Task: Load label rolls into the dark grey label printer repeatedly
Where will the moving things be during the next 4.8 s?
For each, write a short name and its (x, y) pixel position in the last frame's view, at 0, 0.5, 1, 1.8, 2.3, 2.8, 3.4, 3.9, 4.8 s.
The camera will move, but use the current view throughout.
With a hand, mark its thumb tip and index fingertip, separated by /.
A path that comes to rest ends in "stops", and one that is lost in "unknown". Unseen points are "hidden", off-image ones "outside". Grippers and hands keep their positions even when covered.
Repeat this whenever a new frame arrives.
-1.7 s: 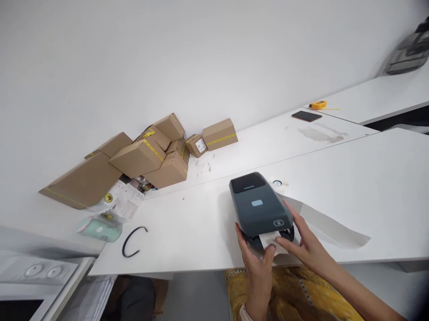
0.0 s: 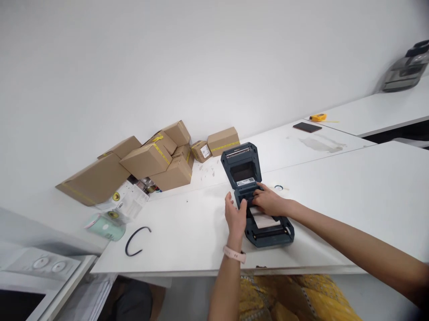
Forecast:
small narrow white label roll: (259, 210) (259, 211) (319, 199) (313, 208) (310, 203) (306, 198) stops
large wide white label roll: (279, 190) (279, 190) (279, 190) (279, 190) (279, 190) (279, 190) (261, 194) (250, 205) (254, 205)
left hand: (242, 200)/(230, 193) (241, 200)/(233, 189) (241, 200)/(235, 191) (241, 200)/(236, 192) (241, 199)/(236, 192) (240, 200)/(234, 190) (240, 200)/(245, 196) (239, 199)/(243, 196) (240, 206)/(233, 198)
right hand: (258, 208)/(256, 208) (261, 212)/(254, 208) (318, 192)/(320, 192) (318, 213)/(307, 208) unknown

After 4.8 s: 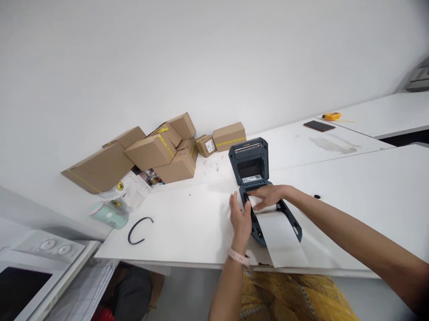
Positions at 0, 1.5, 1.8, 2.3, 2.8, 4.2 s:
dark grey label printer: (263, 195) (263, 197) (264, 196) (270, 207) stops
left hand: (246, 203)/(239, 195) (289, 265)/(292, 279) (289, 264)/(292, 280) (288, 263)/(293, 279) (277, 259)/(281, 279) (255, 235)/(246, 226)
right hand: (256, 211)/(244, 196) (249, 193)/(248, 193) (258, 138)/(254, 131) (285, 205)/(275, 199) (288, 223)/(281, 219) (302, 229)/(297, 211)

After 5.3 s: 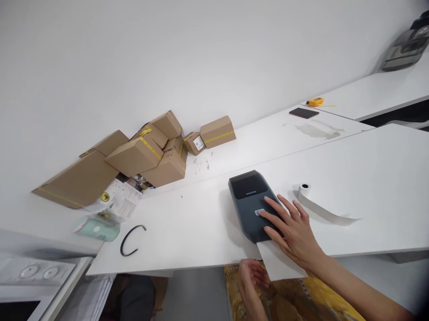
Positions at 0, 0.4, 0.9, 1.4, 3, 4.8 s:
dark grey label printer: (255, 206) (257, 206) (257, 205) (253, 194) (248, 189) (254, 192)
large wide white label roll: (251, 198) (251, 198) (251, 198) (251, 198) (251, 202) (277, 186)
left hand: (241, 258)/(257, 265) (250, 237)/(237, 222) (241, 232)/(233, 215) (232, 194)/(228, 188) (237, 193)/(228, 182) (236, 194)/(237, 189)
right hand: (266, 223)/(259, 213) (280, 227)/(277, 205) (285, 218)/(281, 196) (248, 143)/(243, 140) (262, 210)/(243, 197) unknown

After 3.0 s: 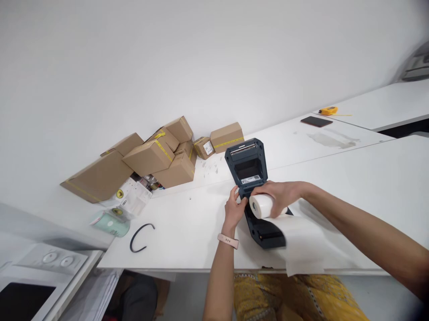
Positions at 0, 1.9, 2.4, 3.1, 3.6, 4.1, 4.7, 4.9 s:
large wide white label roll: (262, 206) (290, 192) stops
left hand: (247, 197)/(238, 186) (247, 198)/(247, 193) (248, 199)/(248, 193) (250, 201)/(250, 193) (277, 239)/(286, 242) (279, 259)/(293, 261) stops

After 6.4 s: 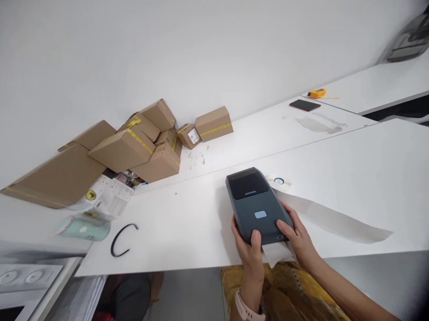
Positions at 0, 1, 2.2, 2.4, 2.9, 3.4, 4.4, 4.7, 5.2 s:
dark grey label printer: (257, 207) (252, 203) (256, 201) (253, 199) (252, 192) stops
small narrow white label roll: (253, 206) (253, 206) (253, 206) (253, 206) (253, 206) (253, 206) (253, 202) (312, 168) (308, 190)
left hand: (252, 230)/(236, 216) (279, 249)/(285, 264) (265, 240)/(232, 220) (265, 239)/(232, 218) unknown
right hand: (277, 219)/(278, 201) (293, 221)/(281, 210) (279, 229)/(287, 199) (273, 204)/(278, 176) (246, 126)/(239, 134) (250, 182)/(244, 183) (252, 202)/(249, 196) (316, 171)/(298, 165) (309, 191)/(306, 185)

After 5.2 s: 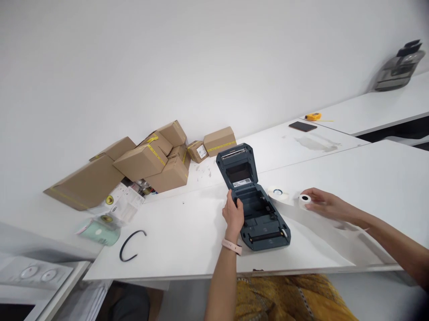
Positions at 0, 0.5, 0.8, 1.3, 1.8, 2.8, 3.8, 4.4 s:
dark grey label printer: (255, 202) (255, 202) (255, 201) (253, 200) (249, 200) (252, 200) (256, 210) (258, 214)
large wide white label roll: (278, 195) (280, 195) (281, 195) (249, 205) (248, 208) (250, 207) (251, 206) hidden
left hand: (237, 200)/(231, 191) (236, 200)/(231, 190) (236, 200)/(238, 194) (236, 199)/(240, 199) (236, 200)/(240, 199) (238, 200)/(239, 197) (234, 243)/(238, 239) (282, 272)/(286, 278)
right hand: (305, 201)/(303, 197) (289, 201)/(274, 186) (286, 201)/(276, 188) (257, 217)/(244, 198) (256, 218)/(243, 202) (254, 218)/(240, 201) (265, 187)/(252, 182) (283, 230)/(269, 221)

